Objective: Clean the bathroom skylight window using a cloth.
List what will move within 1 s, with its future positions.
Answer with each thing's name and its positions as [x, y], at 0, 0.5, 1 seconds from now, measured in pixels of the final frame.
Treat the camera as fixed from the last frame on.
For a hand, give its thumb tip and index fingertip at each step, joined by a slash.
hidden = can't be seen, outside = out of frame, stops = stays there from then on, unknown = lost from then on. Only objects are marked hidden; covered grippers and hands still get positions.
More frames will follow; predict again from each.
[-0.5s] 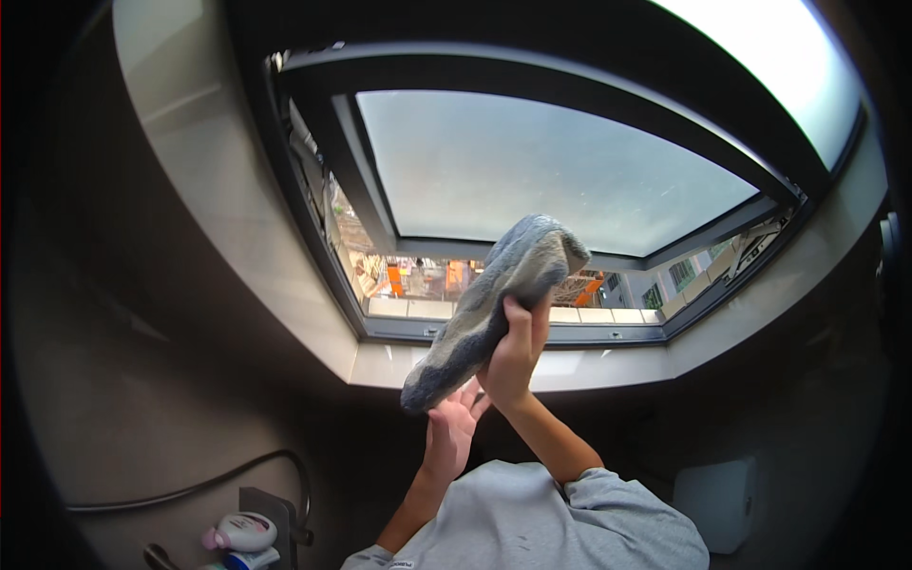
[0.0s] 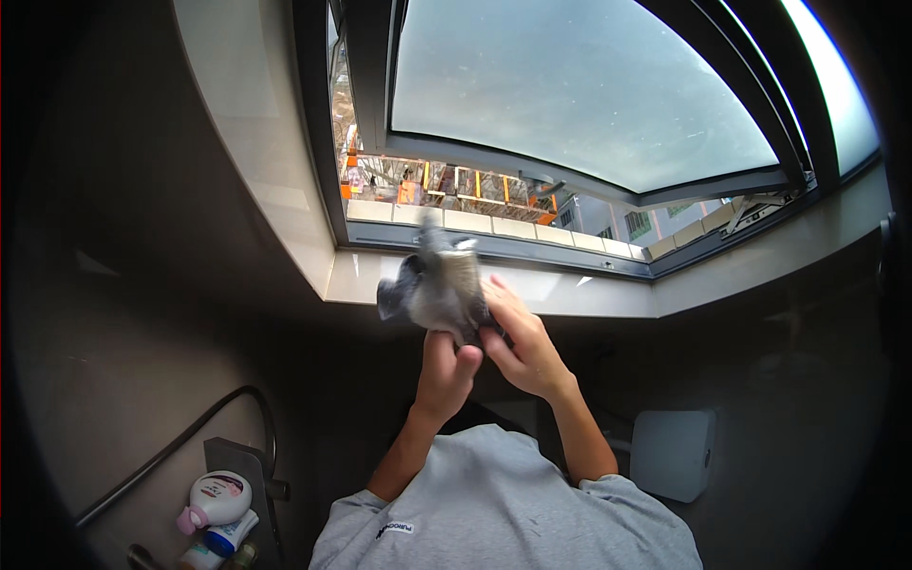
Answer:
gray and white cloth: [439, 288] [464, 314] [518, 305]
left hand: [470, 352]/[468, 309] [440, 317]/[464, 299] [487, 292]/[502, 273]
right hand: [495, 329]/[483, 282] [508, 316]/[521, 278] [542, 303]/[533, 283]

